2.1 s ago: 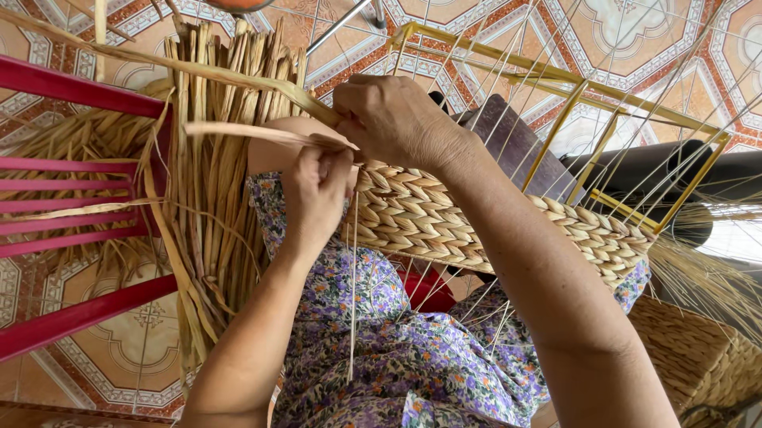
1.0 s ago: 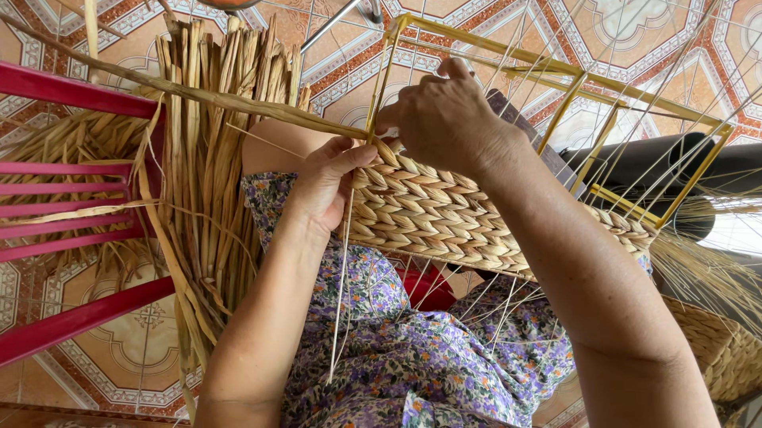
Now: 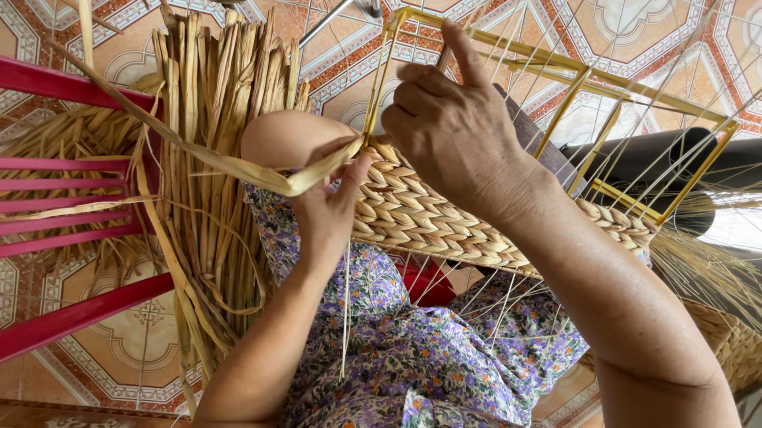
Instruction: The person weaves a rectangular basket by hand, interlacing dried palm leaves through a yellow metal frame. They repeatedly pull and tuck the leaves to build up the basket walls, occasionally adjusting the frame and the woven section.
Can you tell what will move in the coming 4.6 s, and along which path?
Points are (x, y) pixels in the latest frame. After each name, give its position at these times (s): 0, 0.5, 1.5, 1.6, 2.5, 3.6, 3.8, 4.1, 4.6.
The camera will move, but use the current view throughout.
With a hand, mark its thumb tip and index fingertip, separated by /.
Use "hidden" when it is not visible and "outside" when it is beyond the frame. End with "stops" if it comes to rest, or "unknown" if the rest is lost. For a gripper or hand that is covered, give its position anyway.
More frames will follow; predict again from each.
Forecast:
long dried palm leaf strand: (196, 152) (202, 155) (210, 157) (223, 172) (336, 228) (399, 15) (395, 20) (362, 38) (331, 48)
short brown palm leaf strand: (438, 69) (385, 155) (406, 182) (409, 190) (416, 173) (415, 153) (427, 165) (428, 171) (432, 186)
left hand: (366, 159)/(358, 143) (358, 154)/(354, 155) (376, 151)/(382, 139) (385, 139)/(386, 143) (354, 117)/(358, 110) (391, 102)/(401, 104) (389, 111)/(402, 100) (367, 133)/(364, 133) (365, 153)/(360, 162)
right hand: (394, 122)/(406, 128) (398, 144)/(395, 133) (400, 201)/(402, 172) (403, 201)/(403, 172) (493, 162)/(475, 165) (408, 110)/(415, 84) (408, 100)/(428, 59) (397, 116)/(402, 83) (384, 133)/(381, 102)

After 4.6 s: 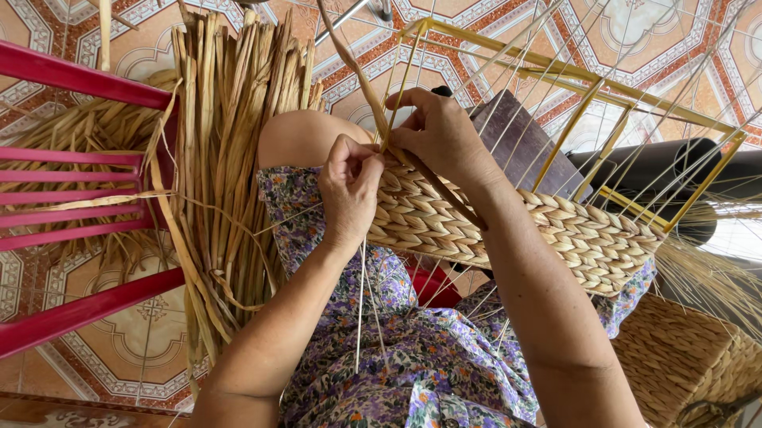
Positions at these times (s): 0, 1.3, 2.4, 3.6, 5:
long dried palm leaf strand: (345, 53) (559, 86) (236, 39) (437, 32) hidden
short brown palm leaf strand: (441, 190) (460, 187) (302, 164) (306, 149) (422, 103)
left hand: (375, 156)/(370, 165) (377, 152)/(374, 150) (380, 150)/(375, 135) (350, 166)/(365, 162) (364, 164)/(374, 167)
right hand: (394, 137)/(392, 107) (543, 228)/(521, 212) (411, 194)/(402, 157) (407, 145)/(410, 131) (402, 147)/(401, 137)

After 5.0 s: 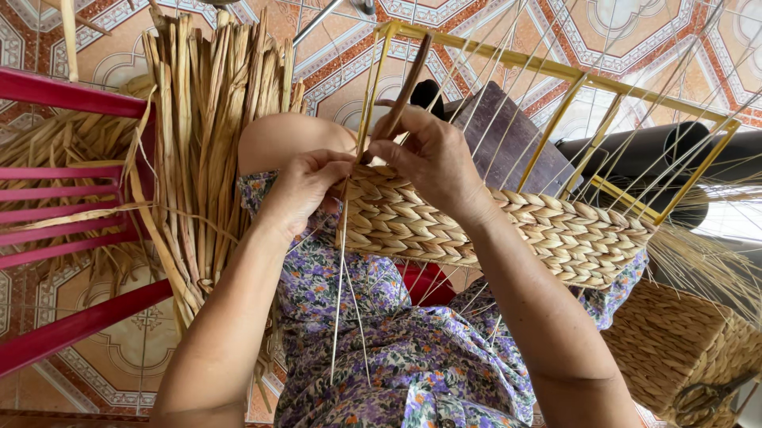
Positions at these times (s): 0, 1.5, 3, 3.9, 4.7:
long dried palm leaf strand: hidden (286, 22) (568, 201) (570, 179) (546, 62)
short brown palm leaf strand: (401, 97) (463, 138) (448, 146) (440, 192) (460, 111)
left hand: (348, 162)/(359, 165) (350, 97)/(349, 99) (363, 139)/(373, 121) (392, 147)/(396, 142) (364, 152)/(364, 145)
right hand: (383, 144)/(382, 134) (415, 154)/(415, 150) (679, 217)/(634, 237) (565, 194)/(540, 192) (417, 107)/(407, 100)

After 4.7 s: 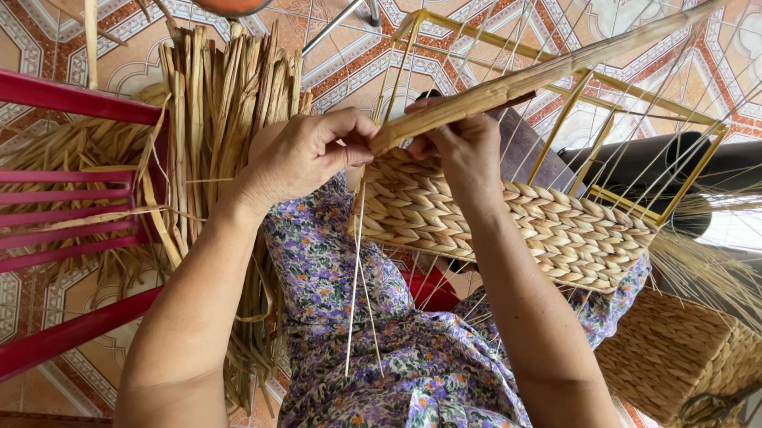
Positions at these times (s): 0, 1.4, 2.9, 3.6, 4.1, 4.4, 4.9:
long dried palm leaf strand: (548, 71) (438, 16) (292, 75) (282, 82) (281, 77) stops
short brown palm leaf strand: (464, 119) (421, 187) (449, 162) (440, 129) (437, 125) (424, 132) (422, 117)
left hand: (371, 158)/(371, 151) (374, 143)/(370, 137) (356, 137)/(356, 130) (359, 149)/(369, 156) (364, 144)/(375, 151) (360, 151)/(369, 154) (357, 147)/(364, 157)
right hand: (422, 115)/(412, 108) (473, 116)/(465, 98) (406, 152)/(400, 132) (395, 152)/(394, 138) (393, 158)/(390, 146) (391, 150)/(396, 140) (414, 132)/(415, 120)

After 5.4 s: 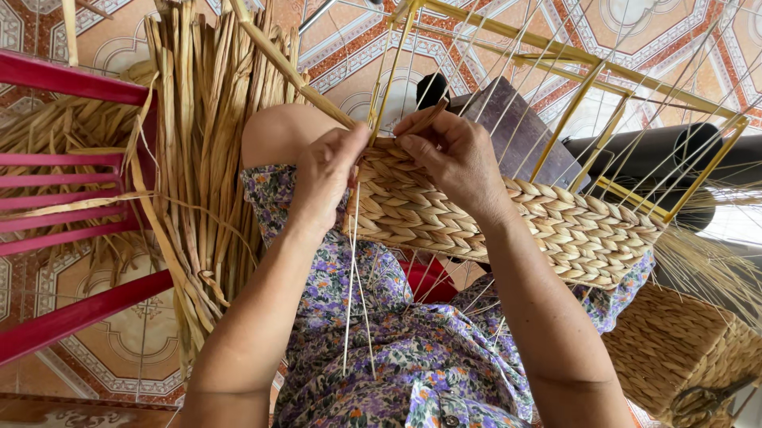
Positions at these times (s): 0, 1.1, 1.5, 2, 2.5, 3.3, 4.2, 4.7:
long dried palm leaf strand: (276, 59) (262, 66) (264, 61) (263, 55) (248, 69) (272, 39) (604, 194) (596, 123)
short brown palm leaf strand: (417, 125) (314, 156) (277, 135) (331, 131) (400, 135) (398, 157) (428, 208) (428, 208)
left hand: (357, 133)/(359, 159) (260, 139)/(281, 126) (353, 154)/(346, 142) (352, 144)/(356, 144) (362, 146)/(386, 138) (357, 141)/(367, 122) (399, 144)/(399, 137) (398, 137)/(399, 138)
right hand: (407, 140)/(403, 131) (341, 97)/(360, 103) (361, 111)/(375, 120) (337, 121)/(345, 120) (399, 116)/(403, 120) (410, 171)/(412, 175) (732, 217)/(727, 212) (508, 134)/(476, 144)

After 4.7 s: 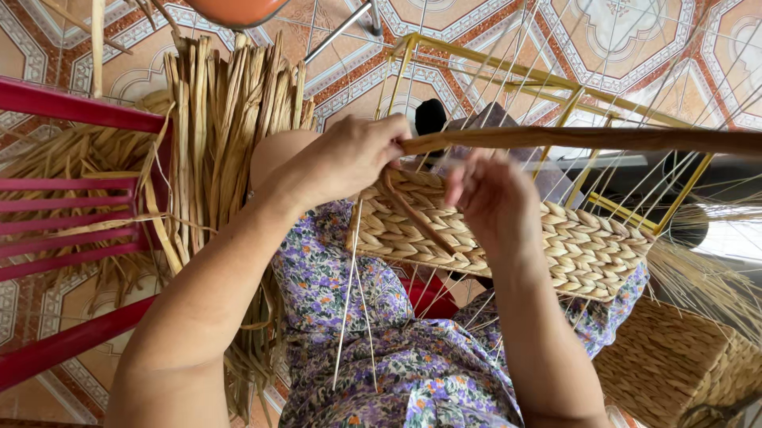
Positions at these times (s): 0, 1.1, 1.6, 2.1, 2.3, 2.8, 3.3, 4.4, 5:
long dried palm leaf strand: (583, 138) (580, 227) (570, 269) (542, 244) (531, 254) (582, 99) (620, 170) (598, 220) (556, 266)
short brown palm leaf strand: (417, 219) (466, 157) (463, 154) (464, 187) (461, 186) (445, 189) (461, 208) (480, 177) (474, 143)
left hand: (399, 156)/(400, 157) (417, 167)/(410, 166) (415, 158)/(422, 160) (414, 128)/(413, 126) (434, 147)/(432, 131) (421, 165)/(425, 150) (437, 171)/(447, 169) (449, 177)/(449, 172) (442, 157)/(441, 162)
right hand: (497, 150)/(468, 160) (489, 163)/(483, 135) (462, 185)/(477, 166) (495, 192)/(504, 187) (469, 227)/(480, 210) (457, 158)/(456, 135) (506, 183)/(520, 160) (496, 181)/(497, 172) (464, 173)/(470, 170)

